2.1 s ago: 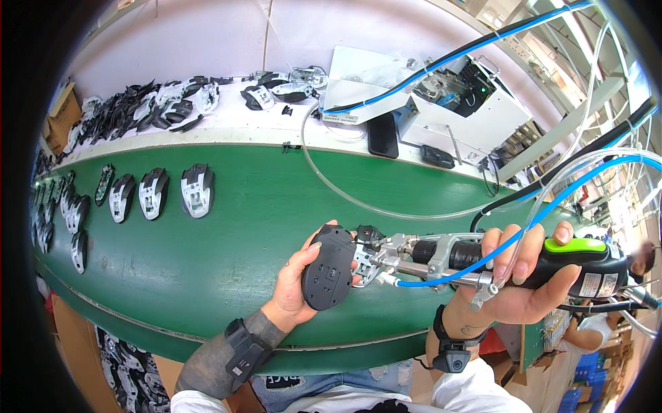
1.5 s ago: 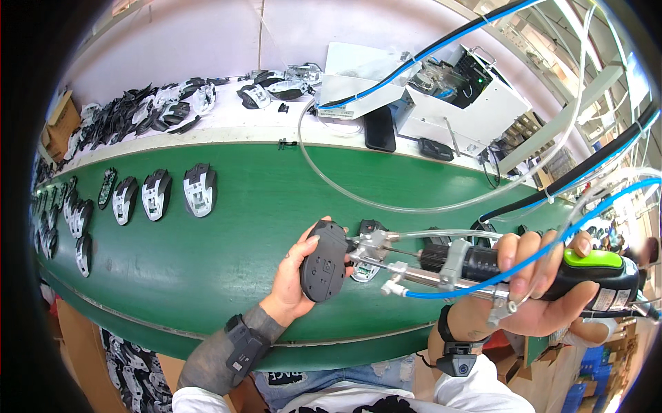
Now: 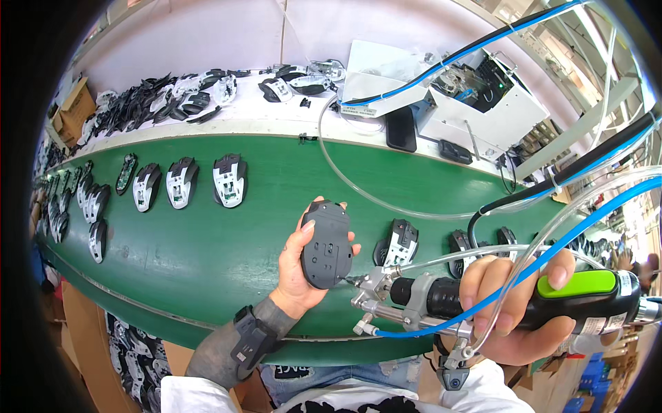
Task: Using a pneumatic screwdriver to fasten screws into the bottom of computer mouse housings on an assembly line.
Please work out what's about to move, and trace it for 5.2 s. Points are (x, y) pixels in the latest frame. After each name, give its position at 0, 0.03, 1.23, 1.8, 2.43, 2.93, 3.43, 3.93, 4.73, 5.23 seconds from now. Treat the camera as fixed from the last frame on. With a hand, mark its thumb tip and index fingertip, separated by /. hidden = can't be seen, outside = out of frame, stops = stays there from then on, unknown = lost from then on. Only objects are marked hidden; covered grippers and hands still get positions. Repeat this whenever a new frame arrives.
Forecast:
black and green pneumatic screwdriver: (522, 297) (523, 297) (542, 276) (566, 272) (554, 273) (558, 272) (554, 267) (564, 285) (539, 299) (534, 311)
black and silver mouse housing: (327, 245) (327, 243) (388, 275) stops
black and silver mouse housing: (230, 180) (230, 180) (230, 180) (346, 233) (351, 259) (344, 253) (350, 255) (328, 241) (317, 239) (340, 248)
left hand: (313, 223)/(326, 198) (312, 222)/(325, 198) (322, 199)/(305, 173) (341, 245)/(332, 209) (335, 237)/(356, 221) (331, 233)/(342, 208) (324, 237)/(348, 210) (313, 224)/(329, 198) (307, 218)/(319, 197) (325, 227)/(337, 209)
right hand: (574, 330)/(560, 271) (573, 332)/(561, 271) (584, 292)/(568, 241) (609, 285)/(598, 237) (596, 297)/(592, 248) (604, 295)/(600, 244) (592, 284)/(584, 240) (612, 311)/(612, 258) (585, 332)/(583, 270) (580, 347)/(577, 289)

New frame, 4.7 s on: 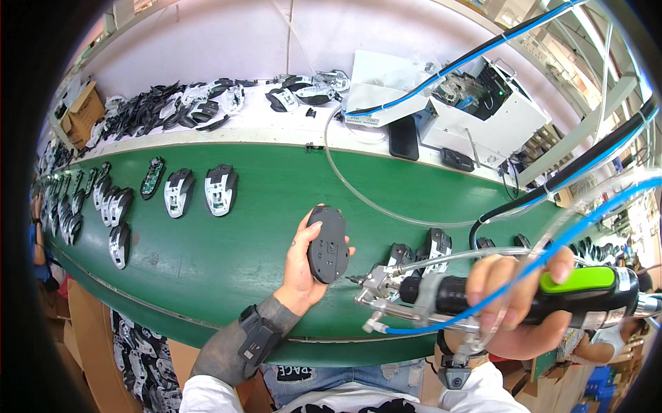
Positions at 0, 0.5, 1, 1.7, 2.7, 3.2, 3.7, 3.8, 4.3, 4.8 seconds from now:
black and green pneumatic screwdriver: (522, 296) (516, 306) (537, 289) (549, 277) (550, 286) (547, 280) (547, 287) (542, 296) (518, 295) (532, 311)
black and silver mouse housing: (327, 244) (346, 252) (404, 255) stops
black and silver mouse housing: (220, 190) (220, 190) (220, 190) (362, 262) (359, 262) (365, 266) (351, 252) (338, 244) (333, 242) (339, 249)
left hand: (317, 226)/(327, 206) (333, 234)/(344, 217) (285, 199)/(271, 167) (341, 240)/(361, 219) (342, 238)/(356, 220) (351, 247)/(366, 226) (344, 234)/(350, 214) (322, 223)/(331, 205) (312, 224)/(326, 197) (325, 226)/(333, 209)
right hand: (566, 326)/(564, 270) (561, 340)/(556, 287) (572, 309)/(560, 257) (592, 299)/(587, 249) (596, 310)/(595, 260) (593, 304)/(591, 254) (597, 311)/(596, 260) (592, 325)/(592, 270) (561, 319)/(554, 266) (582, 340)/(580, 279)

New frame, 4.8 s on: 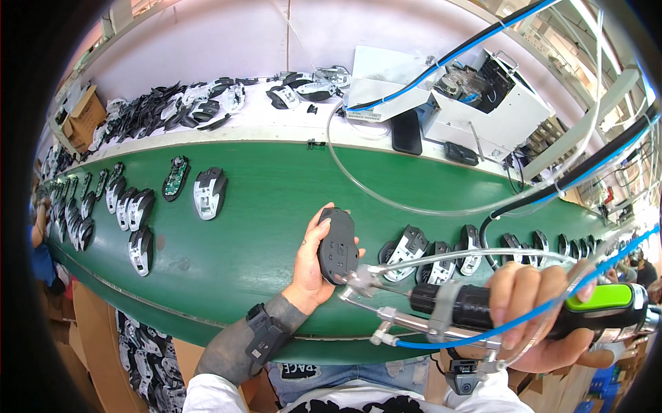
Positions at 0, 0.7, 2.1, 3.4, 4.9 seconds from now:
black and green pneumatic screwdriver: (538, 311) (518, 277) (561, 274) (556, 272) (531, 297)
black and silver mouse housing: (338, 246) (427, 254) stops
black and silver mouse housing: (210, 193) (210, 193) (371, 267) (345, 246) (348, 248)
left hand: (326, 223)/(334, 205) (302, 184)/(303, 173) (358, 247)/(375, 223) (330, 226)/(346, 202) (337, 229)/(350, 210)
right hand: (588, 343)/(588, 278) (571, 291)/(548, 235) (610, 302)/(606, 250) (607, 300)/(600, 242) (581, 331)/(574, 274)

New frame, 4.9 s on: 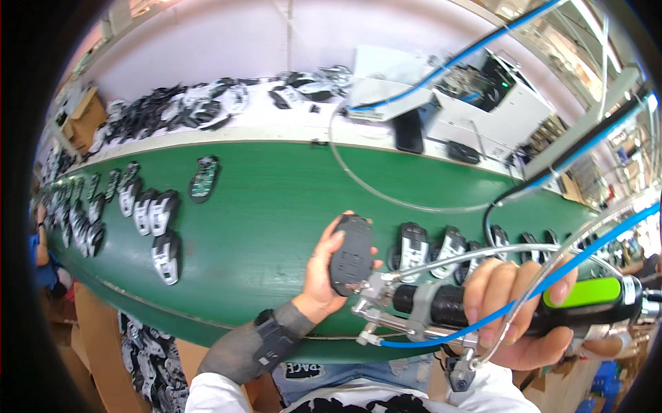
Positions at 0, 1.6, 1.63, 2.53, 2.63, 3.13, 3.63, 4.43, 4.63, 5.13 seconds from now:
black and green pneumatic screwdriver: (522, 307) (559, 256) (560, 255) (551, 249) (547, 254) (548, 255) (546, 253) (552, 283) (545, 282) (550, 278)
black and silver mouse housing: (351, 254) (386, 251) stops
black and silver mouse housing: (163, 212) (226, 172) (228, 174) (221, 187) (221, 187) (221, 187) (230, 181) (353, 271) (359, 278) (367, 280)
black and silver mouse housing: (145, 211) (145, 211) (145, 211) (135, 234) (127, 220) (84, 324) hidden hidden hidden hidden
left hand: (340, 234)/(353, 215) (237, 181)/(228, 159) (237, 182)/(228, 160) (180, 222)/(154, 209) (170, 206)/(146, 190) (122, 299)/(91, 283) (248, 187)/(223, 162) (343, 247)/(356, 227) (351, 253)/(365, 231) (368, 257)/(378, 232)
right hand: (569, 340)/(564, 286) (549, 269)/(529, 231) (548, 269)/(528, 231) (537, 258)/(527, 224) (537, 259)/(525, 225) (546, 259)/(529, 220) (524, 266)/(514, 233) (587, 298)/(583, 251) (584, 298)/(584, 250) (588, 292)/(589, 256)

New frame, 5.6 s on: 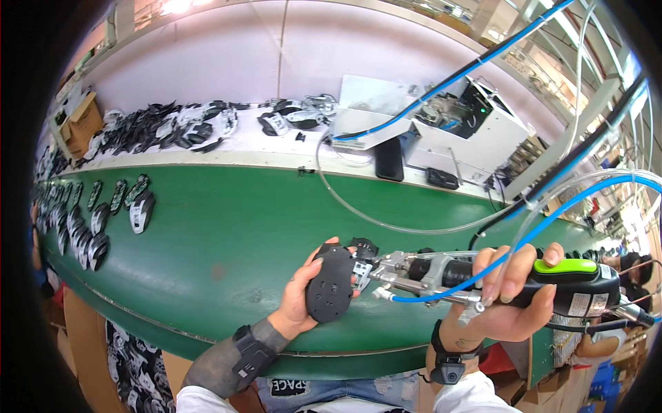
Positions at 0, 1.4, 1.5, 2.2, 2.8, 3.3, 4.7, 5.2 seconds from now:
black and green pneumatic screwdriver: (522, 282) (501, 320) (494, 317) (484, 313) (528, 279) (529, 270) (499, 261) (499, 265)
black and silver mouse housing: (330, 282) (323, 269) (321, 267) (329, 270) (347, 279) stops
black and silver mouse housing: (141, 211) (141, 211) (141, 211) (141, 211) (141, 211) (149, 184) (172, 232) (172, 232)
black and silver mouse housing: (99, 218) (99, 218) (99, 218) (99, 218) (99, 218) (99, 218) (112, 219) (139, 188)
left hand: (321, 261)/(338, 239) (303, 246)/(319, 227) (304, 244)/(319, 227) (317, 248)/(332, 233) (233, 209)/(218, 193) (157, 192)/(146, 169) (124, 221)/(108, 215) (151, 192)/(138, 181)
right hand: (556, 293)/(552, 253) (531, 346)/(529, 289) (529, 345)/(527, 286) (520, 343)/(520, 288) (525, 284)/(512, 249) (521, 281)/(508, 253) (490, 261)/(481, 237) (495, 280)/(485, 241)

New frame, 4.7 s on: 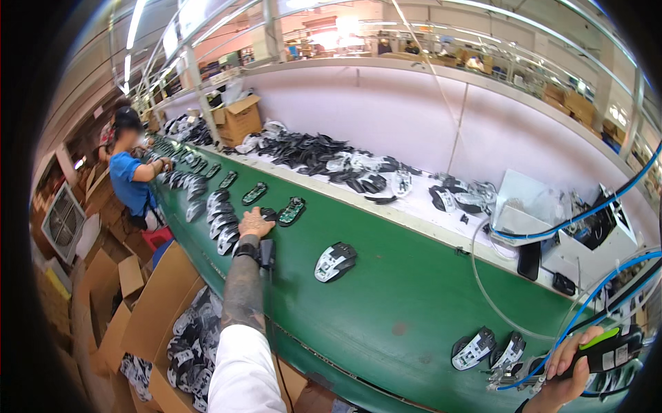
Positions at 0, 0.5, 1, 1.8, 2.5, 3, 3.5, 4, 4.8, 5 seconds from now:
black and green pneumatic screwdriver: (590, 356) (590, 357) (596, 360) (594, 349) (598, 374) (595, 373) (599, 380) (597, 378) (579, 384) (576, 386)
black and silver mouse housing: (335, 261) (335, 261) (335, 261) (447, 321) (484, 351) (483, 354) (486, 358) (481, 360) (475, 334) (477, 336)
black and silver mouse housing: (264, 216) (303, 203) (307, 215) (311, 225) stops
left hand: (274, 222)/(257, 209) (313, 212)/(300, 195) (319, 225)/(306, 204) (464, 307)/(460, 296) (476, 336)/(490, 323) (475, 339)/(491, 325) (478, 343)/(492, 332) (480, 347)/(493, 334) (464, 317)/(478, 302) (465, 320)/(479, 304)
right hand: (586, 354)/(585, 338) (585, 366)/(588, 340) (589, 364)/(593, 338) (588, 341)/(598, 320) (612, 378)/(618, 354) (606, 379)/(615, 355) (610, 391)/(621, 362) (605, 384)/(613, 361) (588, 401)/(603, 367) (584, 404)/(600, 369)

